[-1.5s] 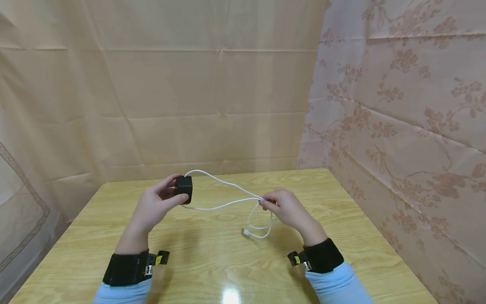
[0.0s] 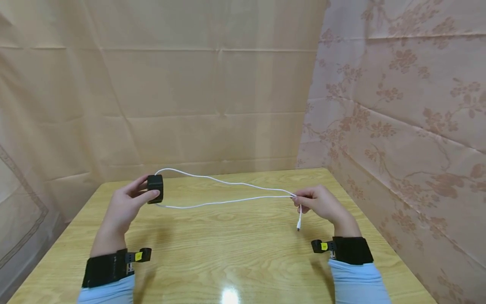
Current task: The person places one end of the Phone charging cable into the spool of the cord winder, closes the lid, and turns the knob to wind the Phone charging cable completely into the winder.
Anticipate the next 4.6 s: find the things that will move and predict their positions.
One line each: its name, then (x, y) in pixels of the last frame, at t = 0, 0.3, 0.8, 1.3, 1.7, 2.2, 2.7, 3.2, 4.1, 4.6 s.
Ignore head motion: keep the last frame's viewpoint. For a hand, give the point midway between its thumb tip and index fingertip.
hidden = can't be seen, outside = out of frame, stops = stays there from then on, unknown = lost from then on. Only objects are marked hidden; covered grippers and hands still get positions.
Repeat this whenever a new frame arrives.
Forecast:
black cord winder: (155, 188) (157, 189) (173, 198) (179, 201) (185, 197) (202, 202) (218, 211) (224, 216) (217, 209) (212, 202)
white phone charging cable: (231, 200) (231, 201) (232, 218) (221, 217) (219, 219) (228, 220) (233, 230) (234, 237) (232, 229) (232, 223)
left hand: (154, 182) (156, 183) (176, 192) (182, 196) (189, 194) (207, 200) (224, 210) (229, 216) (223, 208) (217, 201)
right hand: (294, 200) (294, 201) (281, 228) (272, 231) (270, 196) (259, 192) (246, 204) (244, 214) (253, 206) (256, 195)

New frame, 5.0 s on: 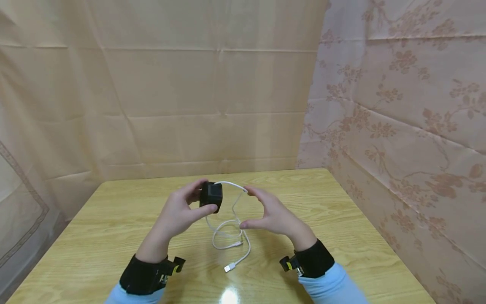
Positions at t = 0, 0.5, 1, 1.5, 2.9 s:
black cord winder: hidden (210, 193) (209, 193) (207, 197) (174, 185)
white phone charging cable: hidden (230, 218) (230, 219) (232, 214) (234, 198)

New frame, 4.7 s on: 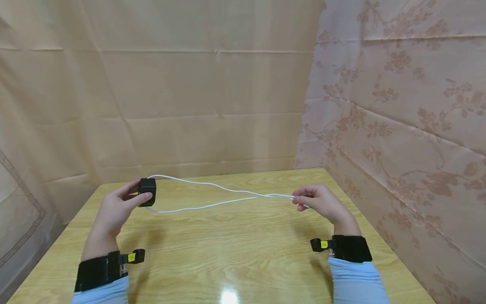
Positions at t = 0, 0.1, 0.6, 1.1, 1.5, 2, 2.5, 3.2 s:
black cord winder: (147, 192) (147, 192) (148, 193) (148, 194) (155, 201) (162, 208) (179, 201) (208, 196)
white phone charging cable: (231, 199) (231, 199) (231, 201) (231, 203) (231, 214) (225, 213) (218, 209) (225, 213)
left hand: (145, 186) (145, 186) (147, 187) (149, 188) (158, 195) (167, 203) (181, 196) (206, 192)
right hand: (295, 198) (295, 197) (295, 197) (295, 200) (285, 215) (280, 221) (274, 192) (228, 217)

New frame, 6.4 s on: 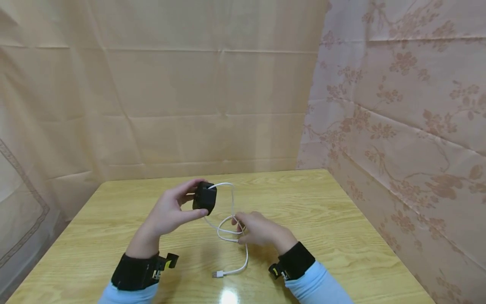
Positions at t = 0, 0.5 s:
black cord winder: (204, 198) (188, 192)
white phone charging cable: (233, 226) (238, 214)
left hand: (208, 196) (192, 189)
right hand: (236, 233) (248, 222)

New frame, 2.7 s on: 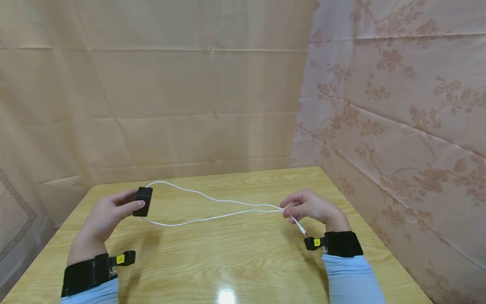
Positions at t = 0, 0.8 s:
black cord winder: (143, 202) (182, 207)
left hand: (143, 196) (184, 203)
right hand: (283, 211) (262, 208)

